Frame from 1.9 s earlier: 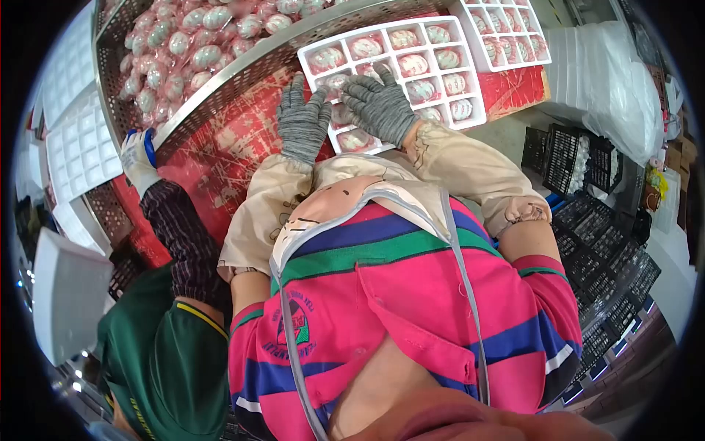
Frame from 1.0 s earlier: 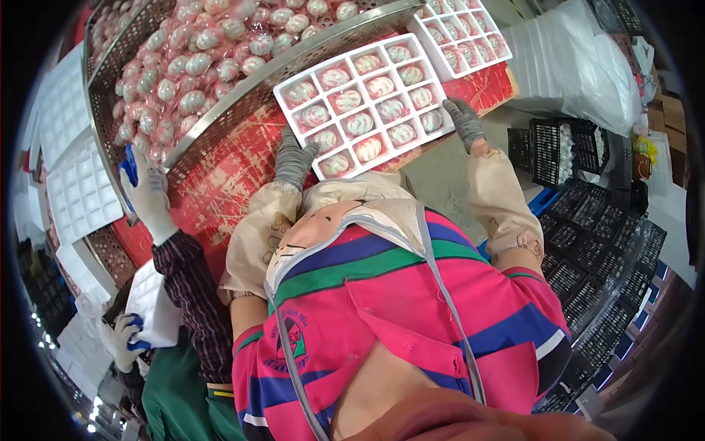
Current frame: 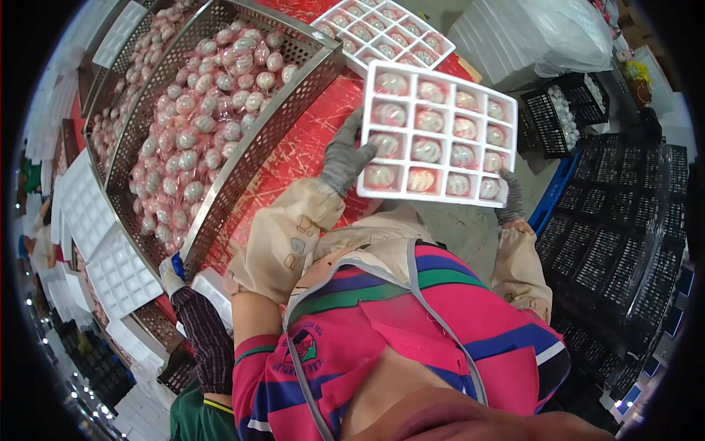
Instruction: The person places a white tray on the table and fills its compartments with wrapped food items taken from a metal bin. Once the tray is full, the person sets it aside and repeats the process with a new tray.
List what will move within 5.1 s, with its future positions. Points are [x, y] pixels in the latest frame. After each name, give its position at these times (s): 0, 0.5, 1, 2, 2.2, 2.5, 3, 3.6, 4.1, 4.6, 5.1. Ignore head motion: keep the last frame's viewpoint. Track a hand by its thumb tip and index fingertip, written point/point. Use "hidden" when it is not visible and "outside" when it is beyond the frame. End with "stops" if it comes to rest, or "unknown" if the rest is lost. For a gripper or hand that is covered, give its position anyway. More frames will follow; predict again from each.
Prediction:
white foam tray full of wrapped eggs: [443, 137] [424, 34] [395, 33] [384, 19] stops
white foam compartment tray: hidden hidden hidden hidden hidden hidden [76, 220] [87, 170] [66, 185] [47, 181] [256, 146]
left hand: [374, 145]/[363, 112] outside [340, 1]/outside [323, 19]/[312, 6] [299, 82]/[289, 69] [263, 104]/[253, 97] [91, 137]/[81, 138] [139, 167]/[131, 153] [57, 206]/[51, 214] unknown
right hand: [503, 170]/[491, 157] [476, 64]/[466, 61] [423, 71]/[426, 74] [416, 67]/[416, 79] [382, 105]/[389, 127] [265, 85]/[259, 78] [238, 113]/[245, 105] [247, 114]/[244, 102] [241, 110]/[240, 103] [247, 114]/[254, 109] [363, 26]/[329, 46]

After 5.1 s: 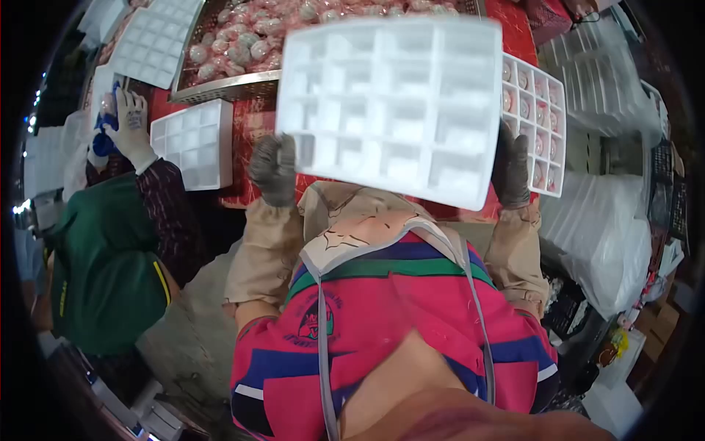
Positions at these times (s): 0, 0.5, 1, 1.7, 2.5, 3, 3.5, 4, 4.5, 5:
white foam compartment tray: [388, 108] [392, 141] [391, 138] [387, 141] stops
egg in pink plastic wrap: hidden hidden hidden hidden [275, 47] [389, 116] [350, 99] [351, 94] [336, 96] [336, 96]
left hand: [281, 139]/[279, 137] [334, 190]/[329, 188] [329, 181]/[321, 184] [333, 173]/[326, 172] [276, 45]/[271, 38] [370, 113]/[369, 108] [348, 110]/[344, 86] [348, 105]/[347, 80] [332, 108]/[323, 91] [331, 99]/[324, 94]
right hand: [529, 131]/[494, 108] [447, 162]/[458, 158] [447, 166]/[459, 177] [442, 163]/[457, 154] [416, 139]/[419, 117] [390, 124]/[390, 104] [346, 101]/[347, 95] [345, 100]/[354, 89] [344, 102]/[353, 91] [342, 99]/[348, 93]

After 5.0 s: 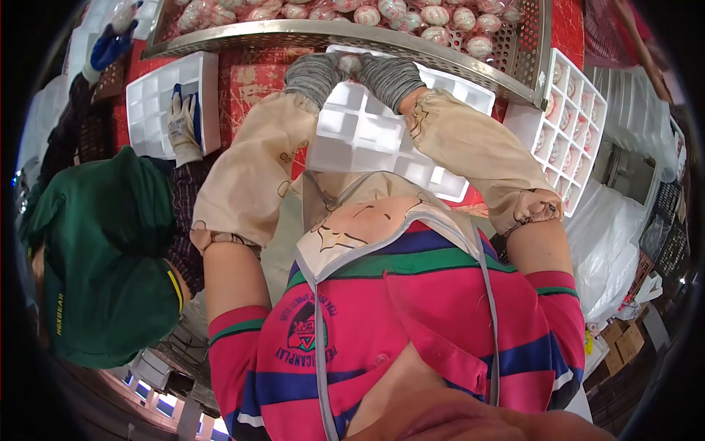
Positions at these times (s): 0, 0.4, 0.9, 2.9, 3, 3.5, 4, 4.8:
egg in pink plastic wrap: hidden hidden [394, 1] [397, 75] stops
egg in pink plastic wrap: hidden hidden hidden hidden hidden [416, 58] [418, 93] [446, 93]
left hand: [343, 69]/[334, 60] [332, 69]/[332, 63] [335, 86]/[333, 69] unknown
right hand: [357, 70]/[366, 62] [358, 72]/[362, 53] [390, 5]/outside unknown

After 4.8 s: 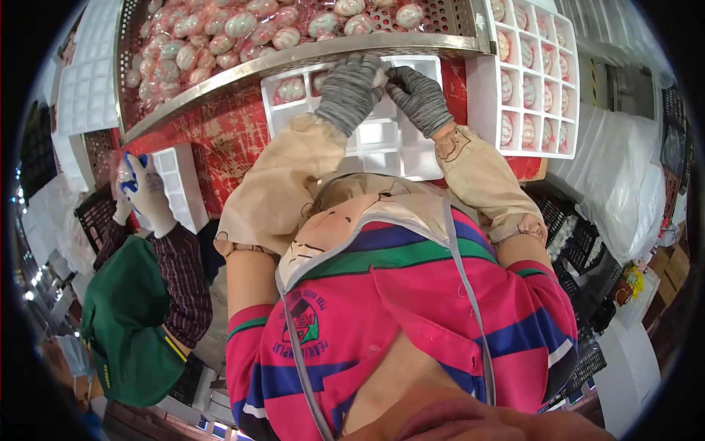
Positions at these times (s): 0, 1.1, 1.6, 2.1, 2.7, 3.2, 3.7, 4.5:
egg in pink plastic wrap: [379, 78] [374, 73] [375, 77] [366, 77] [369, 77] [369, 77] [369, 78] [362, 80]
left hand: [380, 85]/[374, 61] [230, 127]/[229, 113] [207, 134]/[203, 128] [354, 78]/[343, 69] [354, 81]/[355, 66] [357, 86]/[355, 71] [350, 94]/[352, 75] [343, 109]/[347, 91]
right hand: [388, 88]/[391, 78] [383, 92]/[377, 83] [402, 11]/outside [385, 83]/[383, 69] [383, 77]/[380, 66] [382, 80]/[380, 68] [376, 77]/[381, 87] [366, 86]/[357, 77]

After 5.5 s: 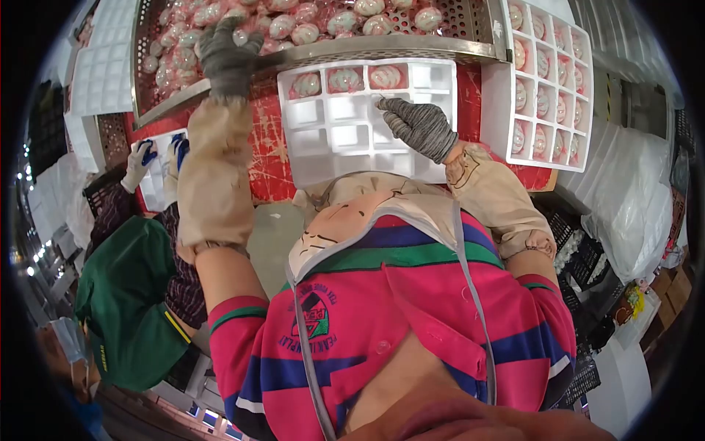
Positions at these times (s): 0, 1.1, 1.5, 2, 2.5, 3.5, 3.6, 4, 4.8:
egg in pink plastic wrap: [239, 37] [301, 115] [307, 113] [304, 114] [283, 115] [289, 119] [289, 116] [304, 114] [300, 116]
left hand: [264, 39]/[251, 24] [295, 127]/[291, 109] [295, 121]/[291, 111] [311, 122]/[297, 109] [272, 110]/[275, 103] [291, 128]/[288, 120] [290, 128]/[286, 117] [294, 119]/[288, 114] [282, 124]/[278, 102]
right hand: [388, 118]/[382, 106] [324, 114]/[323, 106] [330, 115]/[326, 103] [311, 110]/[314, 100] [298, 104]/[293, 87] [308, 129]/[290, 119] [303, 126]/[288, 115] [267, 89]/[264, 84] [287, 49]/[275, 58]

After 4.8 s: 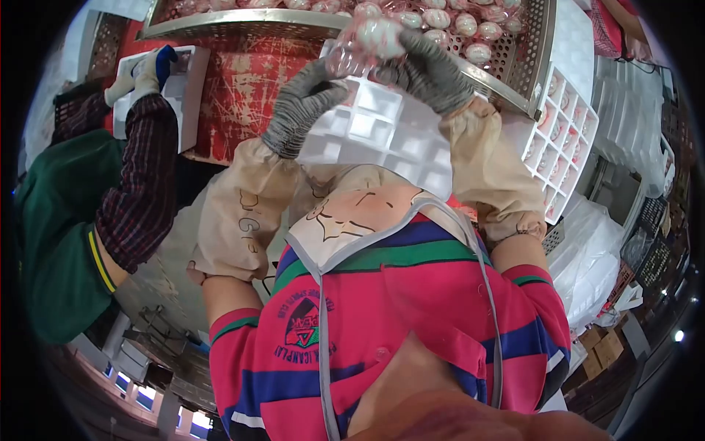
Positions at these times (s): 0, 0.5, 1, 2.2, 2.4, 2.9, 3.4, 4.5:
egg in pink plastic wrap: [338, 91] [337, 92] [337, 92] [343, 92] [355, 94] [351, 99] [329, 95] [336, 92]
egg in pink plastic wrap: [379, 39] [381, 105] [377, 103] [377, 102] hidden hidden hidden [383, 103]
left hand: [343, 92]/[344, 68] [370, 118]/[370, 106] [367, 118]/[363, 111] [324, 93]/[319, 91] [323, 99]/[325, 92] [327, 92]/[331, 99] [320, 103]/[314, 101] [376, 138]/[382, 110]
right hand: [404, 28]/[374, 27] [388, 122]/[385, 96] [396, 120]/[370, 114] [389, 115]/[376, 99] [374, 113]/[374, 75] [348, 114]/[347, 76] [322, 90]/[325, 89] [404, 134]/[398, 121]

